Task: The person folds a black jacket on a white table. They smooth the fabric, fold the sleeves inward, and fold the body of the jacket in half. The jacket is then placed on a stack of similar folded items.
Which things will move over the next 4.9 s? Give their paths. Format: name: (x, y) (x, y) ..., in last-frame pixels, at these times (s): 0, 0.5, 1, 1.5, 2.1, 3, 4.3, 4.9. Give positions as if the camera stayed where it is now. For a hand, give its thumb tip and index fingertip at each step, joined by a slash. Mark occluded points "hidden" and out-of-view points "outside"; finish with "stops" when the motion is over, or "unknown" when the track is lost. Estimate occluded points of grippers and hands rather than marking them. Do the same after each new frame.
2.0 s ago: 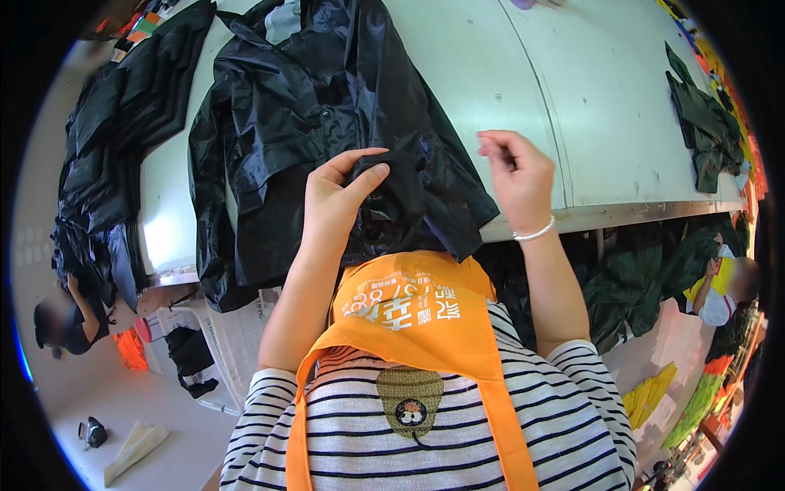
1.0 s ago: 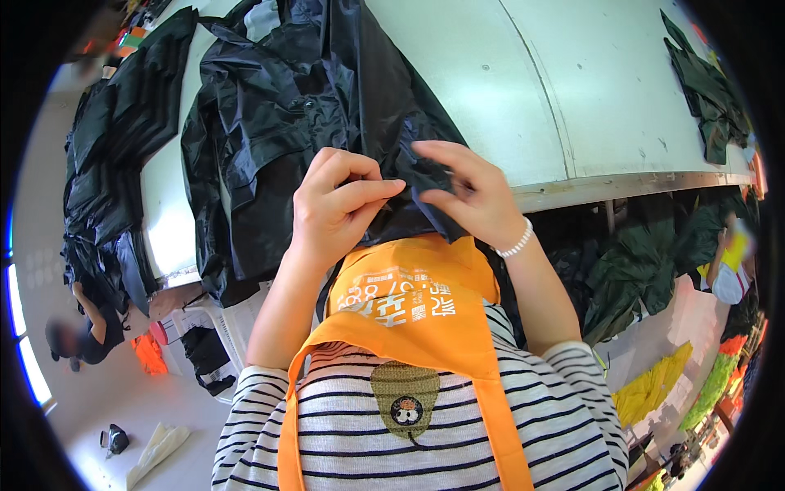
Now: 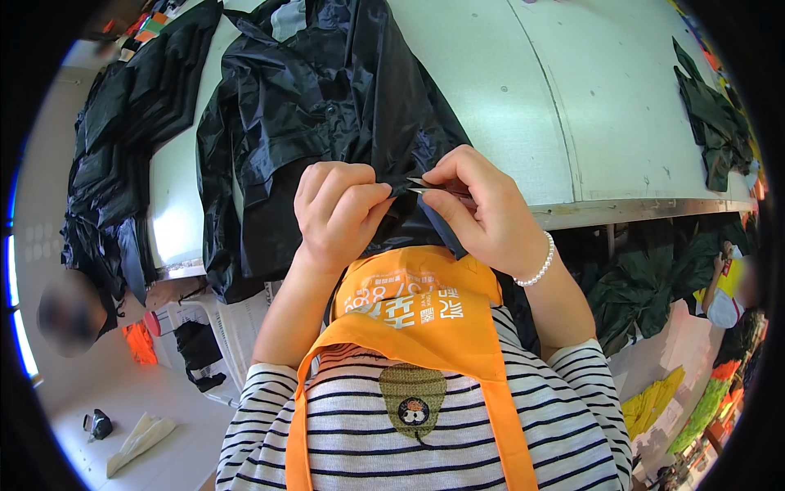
black jacket: (331, 117) (332, 118) (331, 117) (333, 117) (329, 115) (336, 124) (340, 143) (347, 135)
small pink thread snips: (432, 188) (434, 186) (431, 184) (433, 185) (451, 168) (503, 200) hidden (600, 124)
left hand: (385, 191)/(381, 188) (386, 190)/(384, 192) (394, 188)/(384, 190) (399, 187)/(389, 188) (409, 161)/(388, 169) (406, 125)/(457, 152) (288, 267)/(307, 278) (330, 244)/(335, 248)
right hand: (428, 202)/(439, 185) (431, 200)/(444, 186) (428, 197)/(439, 180) (433, 196)/(443, 187) (418, 165)/(444, 148) (496, 153)/(490, 150) (641, 155)/(640, 145) (394, 196)/(401, 177)

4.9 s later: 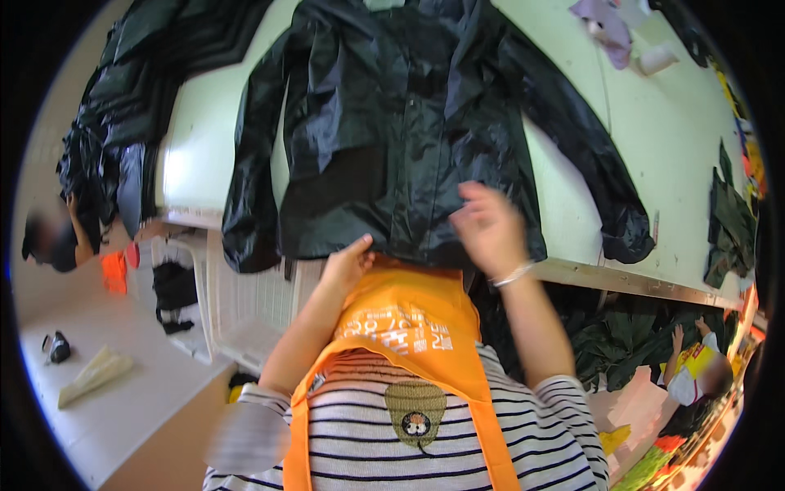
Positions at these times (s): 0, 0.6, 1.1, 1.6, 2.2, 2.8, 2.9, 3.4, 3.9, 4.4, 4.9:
black jacket: (411, 129) (365, 110) (374, 139) (383, 147) (381, 148) (379, 154) (376, 153) (377, 160) (372, 152) (366, 165) (358, 143)
left hand: (364, 234)/(367, 240) (182, 197)/(194, 189) (324, 261)/(333, 259) (362, 246)/(372, 253) (372, 251)/(371, 262) (353, 255)/(357, 261) (351, 256)/(354, 263) (352, 262)/(356, 276) (356, 275)/(364, 287) (346, 327)/(350, 332) (345, 303)/(337, 299)
right hand: (458, 216)/(466, 197) (593, 218)/(585, 217) (386, 270)/(382, 254) (399, 261)/(390, 272) (374, 268)/(376, 272) (370, 274)/(368, 279) (373, 272)/(371, 277) (365, 267)/(363, 271) (353, 279)/(358, 280) (347, 144)/(352, 142) (341, 36)/(349, 30)

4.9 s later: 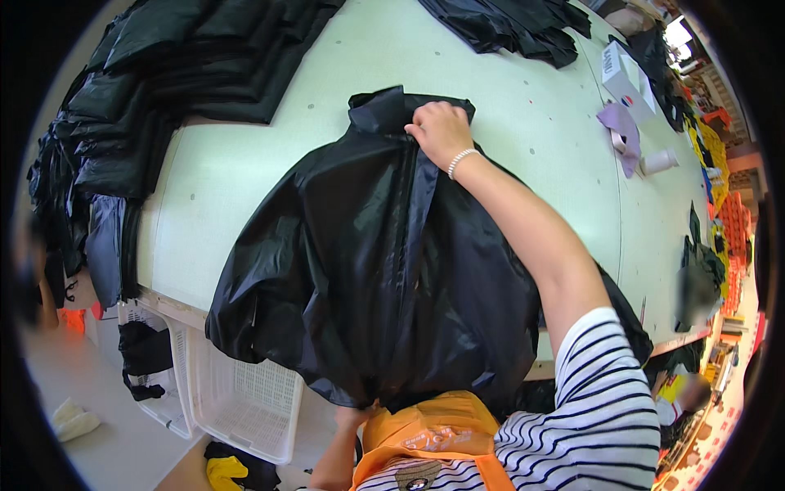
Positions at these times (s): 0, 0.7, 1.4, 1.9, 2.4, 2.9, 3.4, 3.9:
black jacket: (399, 252) (406, 236) (386, 236) (377, 241) (387, 241) (375, 244) (386, 233) (408, 219)
left hand: (375, 406)/(359, 399) (342, 112)/(336, 120) (393, 151)/(367, 156) (392, 152)/(381, 164) (394, 150)/(389, 144) (304, 306)/(287, 267) (324, 246)/(309, 207) (386, 199)/(364, 204)
right hand: (409, 129)/(418, 124) (476, 110)/(475, 113) (401, 166)/(410, 156) (401, 166)/(404, 163) (392, 158)/(400, 160) (453, 289)/(477, 254) (504, 236)/(527, 208) (404, 217)/(418, 192)

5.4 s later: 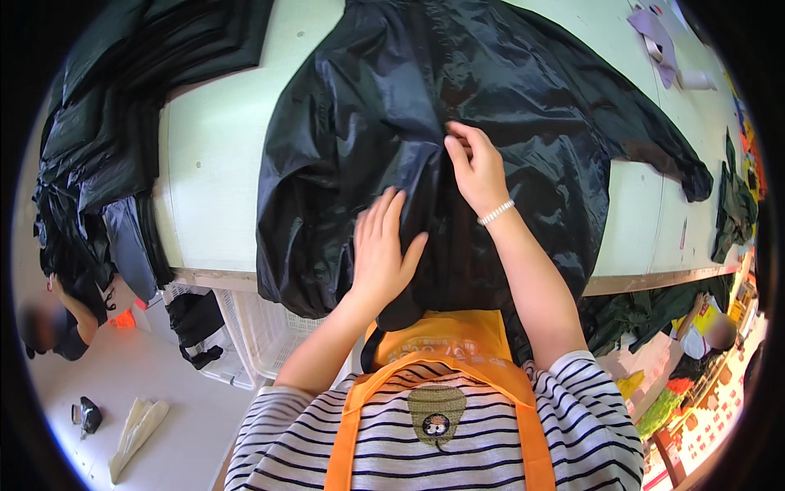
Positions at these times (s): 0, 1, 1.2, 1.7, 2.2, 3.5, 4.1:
black jacket: (435, 141) (473, 151) (476, 148) (475, 150) (452, 165) (460, 197) (470, 192)
left hand: (419, 237)/(400, 196) (455, 175)/(422, 179) (458, 180)/(425, 177) (457, 175)/(444, 190) (456, 334)/(447, 341) (478, 303)/(478, 303) (486, 298)/(484, 300)
right hand: (445, 142)/(452, 127) (471, 197)/(488, 178) (489, 192)/(491, 183) (451, 200)/(464, 193) (442, 145)/(452, 142) (487, 308)/(491, 297) (488, 316)/(487, 307)

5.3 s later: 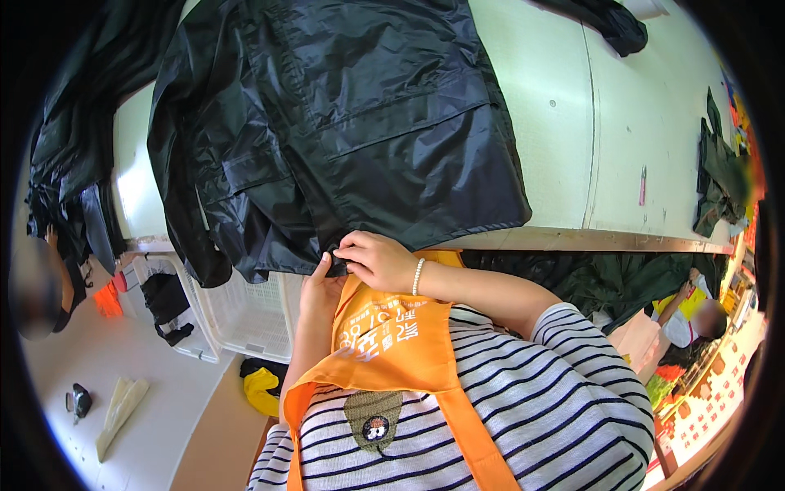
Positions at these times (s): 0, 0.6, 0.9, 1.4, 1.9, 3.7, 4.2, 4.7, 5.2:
black jacket: (313, 123) (346, 120) (418, 126) (405, 118) (401, 113) (350, 111) (327, 91) (289, 80) (307, 62)
small pink thread snips: (643, 185) (643, 185) (632, 171) (545, 208) (535, 206) hidden (577, 285) hidden hidden
left hand: (324, 254)/(332, 249) (325, 256)/(302, 290) (502, 225)/(539, 190) (515, 181)/(502, 177) (515, 179)/(503, 173) (442, 170)/(436, 175) (448, 165)/(442, 169) (356, 230)/(361, 233) (402, 131)/(393, 134)
right hand: (351, 267)/(342, 256) (619, 187)/(635, 180) (630, 177)/(637, 183) (532, 198)/(526, 213) (517, 199)/(508, 201) (414, 197)/(405, 196) (564, 262)/(562, 262) (639, 133)/(643, 138) (509, 31)/(513, 7)

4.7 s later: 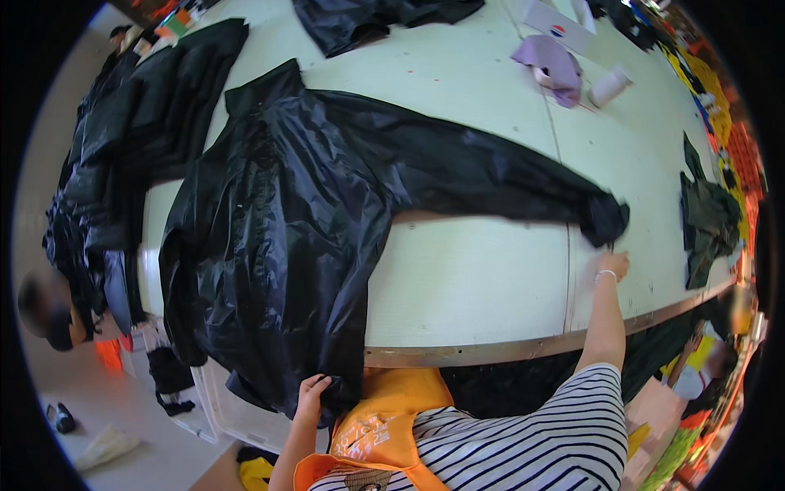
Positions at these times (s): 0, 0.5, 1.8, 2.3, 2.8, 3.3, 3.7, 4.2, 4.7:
black jacket: (280, 239) (290, 234) outside outside (265, 333) (285, 290) (298, 244) (269, 249) (243, 268)
left hand: (329, 379)/(333, 382) (359, 316)/(354, 315) outside outside (224, 409)/(203, 401) (230, 305)/(193, 302) (226, 253)/(206, 240) (231, 208)/(210, 200) (166, 268)/(144, 258)
right hand: (622, 254)/(628, 256) (478, 187)/(485, 155) (438, 449)/(436, 433) outside (201, 225)/(191, 189) (447, 307)/(468, 278) (416, 142)/(421, 112) (316, 233)/(320, 197) (314, 267)/(314, 233)

